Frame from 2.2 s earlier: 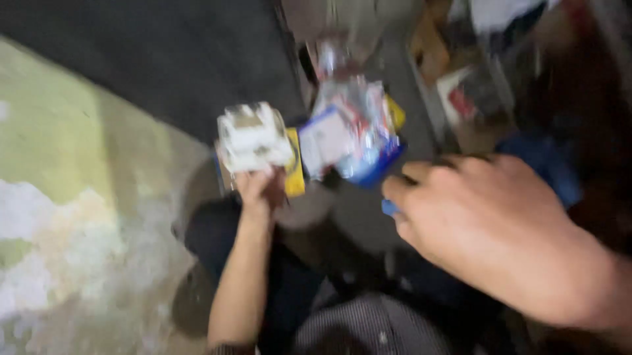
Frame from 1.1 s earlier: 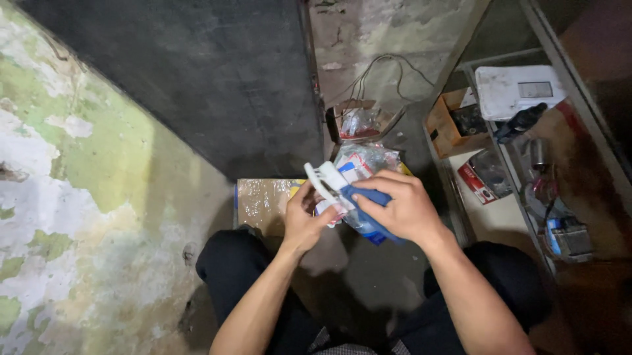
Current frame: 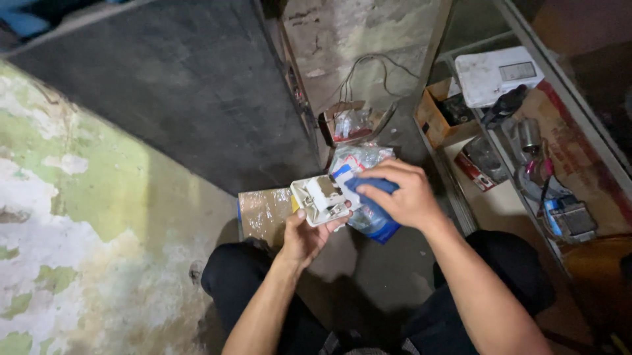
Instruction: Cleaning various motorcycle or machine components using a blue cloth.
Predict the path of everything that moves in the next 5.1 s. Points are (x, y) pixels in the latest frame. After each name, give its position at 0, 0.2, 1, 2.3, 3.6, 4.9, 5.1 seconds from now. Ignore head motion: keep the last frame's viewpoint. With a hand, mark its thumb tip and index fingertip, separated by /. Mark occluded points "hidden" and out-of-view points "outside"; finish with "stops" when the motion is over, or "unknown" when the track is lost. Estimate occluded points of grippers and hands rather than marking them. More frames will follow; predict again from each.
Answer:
white plastic socket: (320, 199) (328, 198) (334, 206) (331, 202) (317, 184) (313, 202) (308, 199)
blue cloth: (371, 189) (367, 211) (368, 211) (373, 220) (364, 207) (354, 220) (350, 222)
left hand: (303, 210)/(333, 190) (312, 209)/(335, 195) (319, 226)/(334, 199) (307, 206)/(333, 191) (312, 200)/(307, 165) (295, 217)/(308, 176) (287, 213)/(305, 175)
right hand: (360, 192)/(361, 178) (354, 203)/(354, 189) (356, 190)/(353, 181) (353, 198)/(354, 182) (355, 184)/(360, 176) (336, 212)/(347, 199) (336, 208)/(341, 193)

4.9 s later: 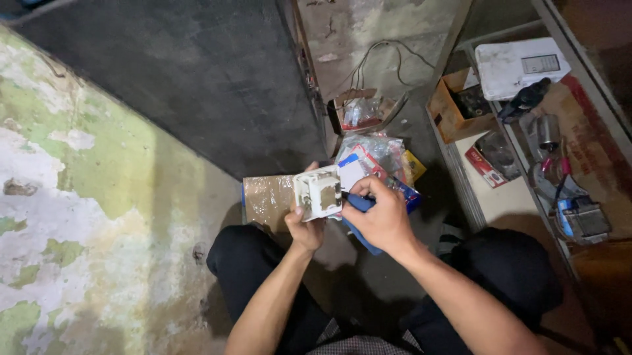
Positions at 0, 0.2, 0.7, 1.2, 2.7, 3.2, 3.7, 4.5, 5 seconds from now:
white plastic socket: (319, 192) (314, 190) (321, 191) (325, 196) (338, 203) (339, 207) (332, 200) (333, 202) (338, 183)
blue cloth: (360, 212) (357, 214) (363, 203) (368, 202) (379, 214) (382, 204) (372, 209) (367, 201) (371, 200)
left hand: (301, 207)/(315, 166) (292, 202)/(311, 164) (295, 199)/(321, 165) (298, 200)/(328, 169) (315, 209)/(344, 178) (320, 211)/(341, 180) (308, 190)/(336, 181) (312, 197)/(338, 188) (327, 197)/(323, 162)
right hand: (342, 204)/(354, 191) (343, 200)/(348, 185) (353, 194)/(358, 182) (356, 197)/(360, 185) (363, 191)/(362, 183) (374, 185)/(372, 170) (359, 197)/(352, 181) (360, 193)/(356, 180) (364, 184)/(366, 170)

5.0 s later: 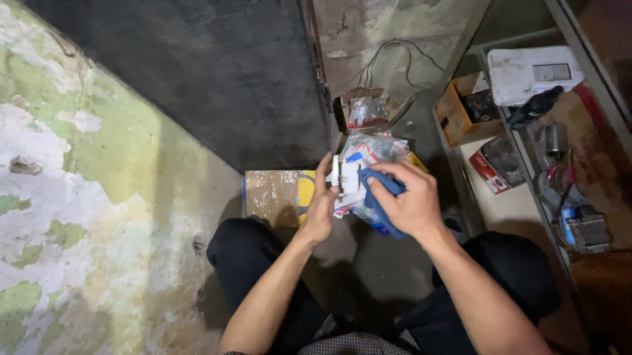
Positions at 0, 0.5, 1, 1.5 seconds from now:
blue cloth: (379, 195) (385, 198) (388, 181) (394, 201)
left hand: (334, 190)/(331, 155) (356, 202)/(336, 153) (357, 207)/(345, 158) (350, 208)/(352, 168)

